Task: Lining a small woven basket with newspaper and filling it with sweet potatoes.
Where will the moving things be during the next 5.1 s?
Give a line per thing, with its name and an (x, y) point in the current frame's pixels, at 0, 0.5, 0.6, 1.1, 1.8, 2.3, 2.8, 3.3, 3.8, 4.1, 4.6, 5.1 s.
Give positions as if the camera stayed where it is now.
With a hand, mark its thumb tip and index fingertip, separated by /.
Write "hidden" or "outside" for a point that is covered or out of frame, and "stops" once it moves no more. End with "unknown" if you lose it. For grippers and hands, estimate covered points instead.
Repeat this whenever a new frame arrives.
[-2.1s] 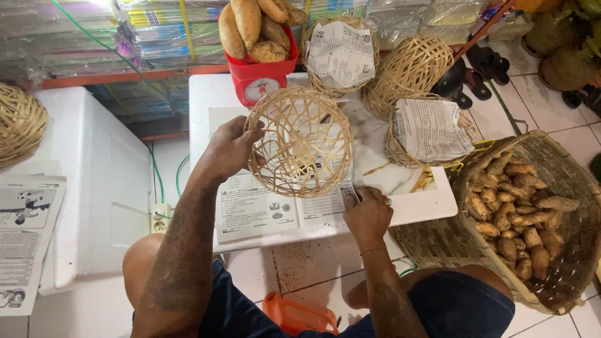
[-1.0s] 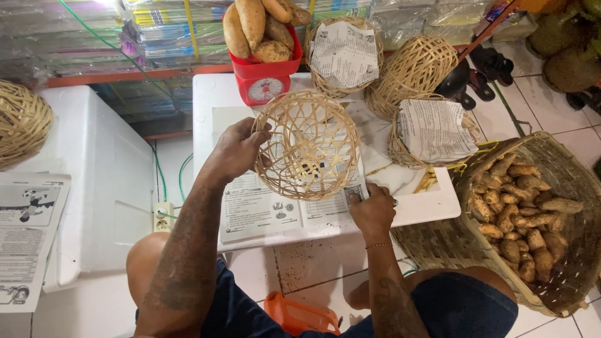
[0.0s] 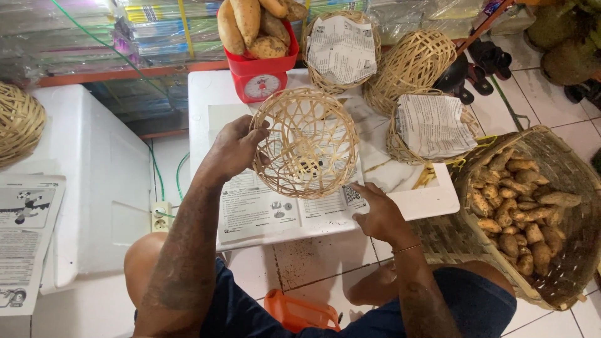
newspaper sheet with QR code: (293, 191) (285, 176) stops
right hand: (355, 218)/(350, 185) (359, 201)/(359, 178) (364, 202)/(368, 176) (356, 201)/(370, 194) (368, 198)/(373, 195) (367, 203)/(374, 197) (366, 202)/(373, 197) (362, 203)/(373, 197) (360, 204)/(374, 199) (361, 203)/(374, 199) (360, 203)/(372, 198) (370, 202)/(372, 201)

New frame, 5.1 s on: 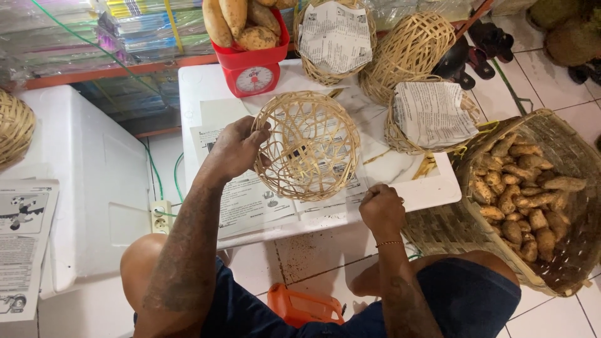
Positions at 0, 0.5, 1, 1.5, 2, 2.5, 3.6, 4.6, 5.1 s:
newspaper sheet with QR code: (285, 175) (296, 174) (303, 173) (302, 173) (301, 173) (302, 173) (335, 172) (324, 178) (318, 170)
left hand: (262, 134)/(268, 133) (262, 132)/(268, 132) (264, 134)/(270, 133) (262, 133)/(269, 133) (261, 133)/(267, 133) (259, 131)/(266, 131) (273, 144)/(276, 144) (252, 105)/(283, 131) (280, 148)/(276, 148)
right hand: (370, 195)/(371, 193) (381, 184)/(383, 184) (389, 181)/(388, 176) (376, 175)/(380, 174) (369, 177)/(382, 174) (375, 176)/(382, 175) (297, 178)/(310, 186) (277, 117)/(286, 117) (300, 161)/(299, 154)

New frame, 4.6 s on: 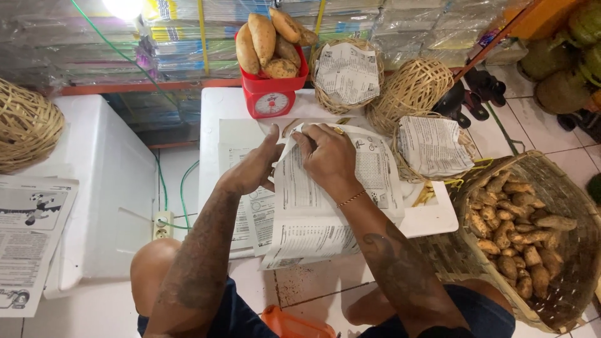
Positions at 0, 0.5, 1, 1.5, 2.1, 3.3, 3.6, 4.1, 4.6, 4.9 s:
newspaper sheet with QR code: (333, 194) (328, 186) (327, 183) (327, 184) (328, 182) (320, 196) stops
left hand: (276, 123)/(298, 149) (295, 164)/(290, 165) (286, 164)/(292, 156) (289, 152)/(285, 145) (289, 156)/(292, 156) (295, 170)/(286, 164) (300, 171)/(290, 166) (294, 160)/(290, 162) stops
right hand: (296, 135)/(303, 136) (314, 176)/(312, 170) (308, 196)/(309, 180) (313, 193)/(324, 168) (315, 185)/(326, 168) (314, 188)/(327, 194) (325, 200)/(329, 196) (329, 202)/(327, 198) (313, 170)/(310, 171) (328, 195)/(334, 196)

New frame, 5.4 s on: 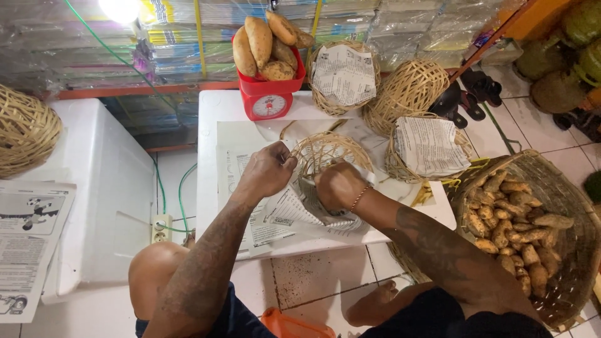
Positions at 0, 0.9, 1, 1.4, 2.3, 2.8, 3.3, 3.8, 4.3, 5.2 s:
left hand: (294, 162)/(289, 165) (294, 163)/(288, 166) (293, 161)/(288, 164) (293, 162)/(289, 164) (298, 167)/(293, 170) (301, 169)/(295, 171) (298, 164)/(292, 168) (301, 171)/(297, 166) (300, 173)/(299, 165) (302, 176)/(300, 166)
right hand: (323, 187)/(331, 192) (310, 203)/(317, 199) (311, 201)/(312, 197) (317, 202)/(326, 204) (329, 210)/(329, 213) (321, 207)/(330, 204) (317, 187)/(323, 187) (324, 191)/(326, 188) (318, 192)/(322, 184) (323, 198)/(327, 192)

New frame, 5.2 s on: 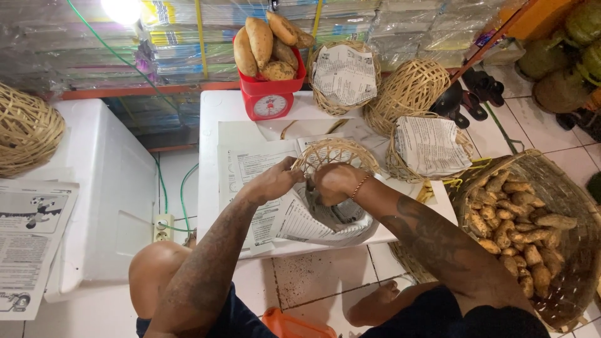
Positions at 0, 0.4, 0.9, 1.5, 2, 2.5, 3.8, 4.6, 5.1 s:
small open-weave bamboo basket: (335, 175) (335, 175) (333, 174) (334, 171) (320, 162) (274, 136) (303, 198) (321, 179) (321, 181)
newspaper sheet with QR code: (324, 207) (324, 207) (323, 207) (324, 205) (322, 195) (282, 172) (289, 227) (291, 195) (295, 191)
newspaper sheet with small illustrations: (265, 207) (265, 207) (265, 207) (265, 207) (265, 207) (317, 201) (314, 158) (347, 147) (347, 147)
left hand: (304, 176)/(301, 166) (300, 172)/(299, 164) (297, 170)/(295, 168) (300, 170)/(298, 170) (288, 155)/(293, 157) (238, 140)/(247, 138) (286, 173)/(274, 183) (296, 168)/(274, 166) (286, 152)/(273, 151)
right hand: (325, 197)/(329, 192) (326, 199)/(332, 191) (328, 195)/(329, 193) (333, 202)/(340, 202) (360, 128)/(364, 112) (369, 197)/(378, 191) (356, 173)/(342, 160) (367, 184)/(376, 168) (364, 189)/(373, 174)

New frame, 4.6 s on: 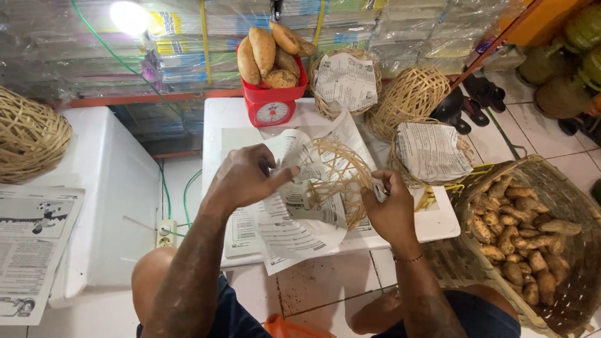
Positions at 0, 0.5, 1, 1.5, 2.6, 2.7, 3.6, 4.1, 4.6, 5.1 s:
small open-weave bamboo basket: (321, 184) (322, 186) (330, 175) (308, 164) (308, 197) (309, 198) (309, 179) (313, 178) stops
newspaper sheet with QR code: (291, 200) (296, 196) (303, 174) (285, 165) (277, 207) (277, 203) (283, 185) (283, 187) (291, 182) (281, 180)
newspaper sheet with small illustrations: (333, 155) (333, 155) (333, 155) (359, 179) (334, 198) (338, 197) (340, 175) (334, 174) (323, 173) (334, 173)
left hand: (296, 173)/(274, 171) (286, 158)/(274, 157) (291, 174)/(265, 161) (260, 164)/(254, 163) (298, 178)/(301, 157) (297, 161)/(295, 151) (279, 169)/(275, 149) (280, 161)/(277, 151) (284, 156)/(284, 152) (284, 139)/(285, 158)
right hand: (367, 189)/(376, 173) (364, 194)/(373, 179) (370, 189)/(382, 178) (387, 197)/(405, 179) (300, 208)/(301, 202) (303, 203)/(310, 181) (309, 213)/(312, 196) (310, 231)/(318, 220) (352, 190)/(346, 186) (323, 221)/(316, 214)

